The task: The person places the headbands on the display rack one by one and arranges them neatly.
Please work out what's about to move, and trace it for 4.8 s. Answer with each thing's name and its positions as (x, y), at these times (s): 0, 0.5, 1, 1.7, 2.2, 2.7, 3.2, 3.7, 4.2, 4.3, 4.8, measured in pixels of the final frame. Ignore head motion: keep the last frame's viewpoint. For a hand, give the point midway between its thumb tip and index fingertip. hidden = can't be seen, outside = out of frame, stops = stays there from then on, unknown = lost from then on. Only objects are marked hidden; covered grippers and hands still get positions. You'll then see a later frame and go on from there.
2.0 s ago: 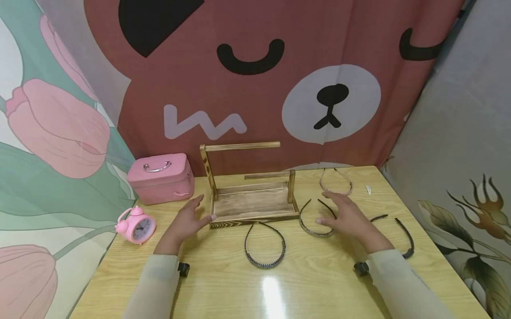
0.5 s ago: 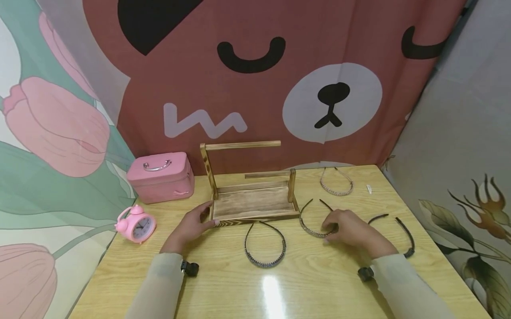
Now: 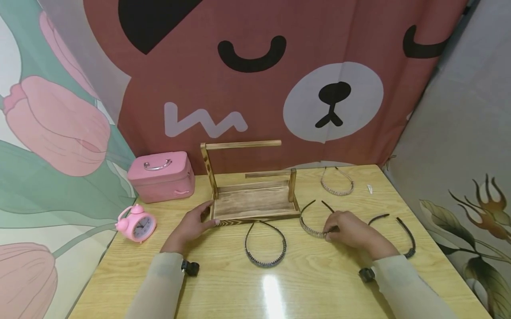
silver rhinestone headband: (316, 233) (317, 223) (318, 197) (329, 169) (326, 146) (306, 131) (287, 129) (260, 134) (237, 140) (235, 141) (221, 147)
right hand: (327, 237) (331, 230) (337, 213) (343, 182) (331, 159) (310, 145) (289, 137) (262, 140) (238, 147) (234, 148) (220, 153)

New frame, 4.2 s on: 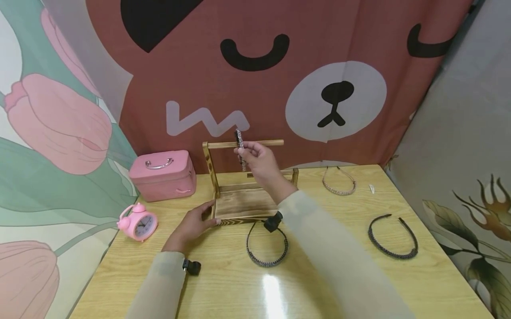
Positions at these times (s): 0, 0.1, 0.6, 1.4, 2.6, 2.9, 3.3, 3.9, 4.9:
silver rhinestone headband: (240, 139) (237, 141) (223, 146) (216, 148) (214, 154) stops
thin pink beaded headband: (340, 193) (340, 193) (340, 193) (340, 193) (340, 193) (340, 193) (338, 196) (341, 197) (335, 179)
right hand: (240, 147) (236, 147) (222, 152) (216, 152) (310, 181) (340, 178) (350, 182) (352, 192) (335, 177)

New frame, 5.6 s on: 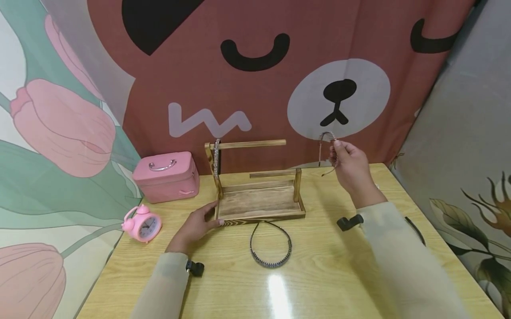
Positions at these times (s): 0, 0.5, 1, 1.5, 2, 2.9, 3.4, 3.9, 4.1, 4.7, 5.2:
thin pink beaded headband: (330, 136) (310, 114) (285, 122) (251, 140) (233, 148) (230, 150) (229, 155) stops
dark navy headband: (418, 233) (418, 233) (418, 233) (418, 233) (418, 233) (418, 233) (418, 233) (418, 233) (418, 233) (418, 233) (399, 244)
right hand: (336, 142) (321, 124) (290, 129) (252, 144) (232, 152) (227, 152) (241, 157) (294, 191) (329, 206) (379, 233) (384, 247)

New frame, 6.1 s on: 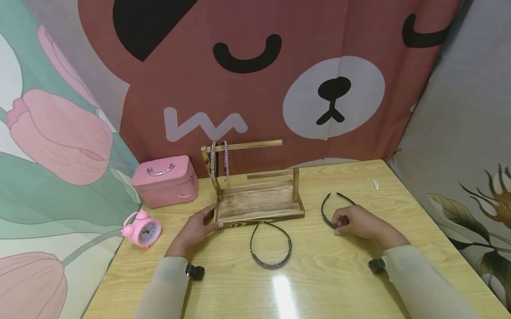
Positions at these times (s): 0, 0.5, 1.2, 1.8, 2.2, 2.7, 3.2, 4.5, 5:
dark navy headband: (336, 226) (340, 226) (336, 203) (340, 165) (339, 154) (328, 128) (295, 126) (237, 155) (233, 156)
right hand: (337, 230) (349, 228) (348, 211) (348, 169) (345, 158) (335, 131) (299, 124) (236, 146) (232, 148)

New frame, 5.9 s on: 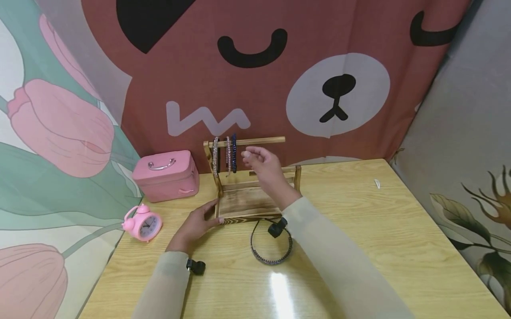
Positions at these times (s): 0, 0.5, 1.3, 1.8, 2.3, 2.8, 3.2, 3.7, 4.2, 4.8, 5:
blue rhinestone toothed headband: (271, 261) (271, 261) (272, 261) (266, 256) (266, 222) (291, 178) (318, 139) (312, 125) (289, 128) (257, 141) (250, 144)
right hand: (245, 151) (268, 224) (285, 263) (281, 257) (284, 223) (307, 183) (322, 150) (315, 128) (292, 126) (258, 132) (250, 135)

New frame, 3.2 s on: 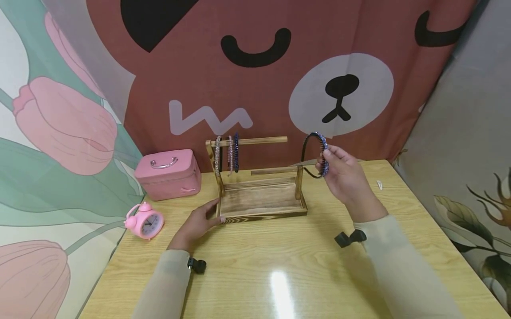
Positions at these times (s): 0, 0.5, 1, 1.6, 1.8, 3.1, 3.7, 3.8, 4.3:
blue rhinestone toothed headband: (320, 139) (314, 125) (292, 128) (259, 140) (252, 144) (244, 150) (241, 150) stops
right hand: (324, 150) (317, 128) (295, 126) (260, 132) (252, 135) (243, 143) (243, 146) (243, 147) (246, 150)

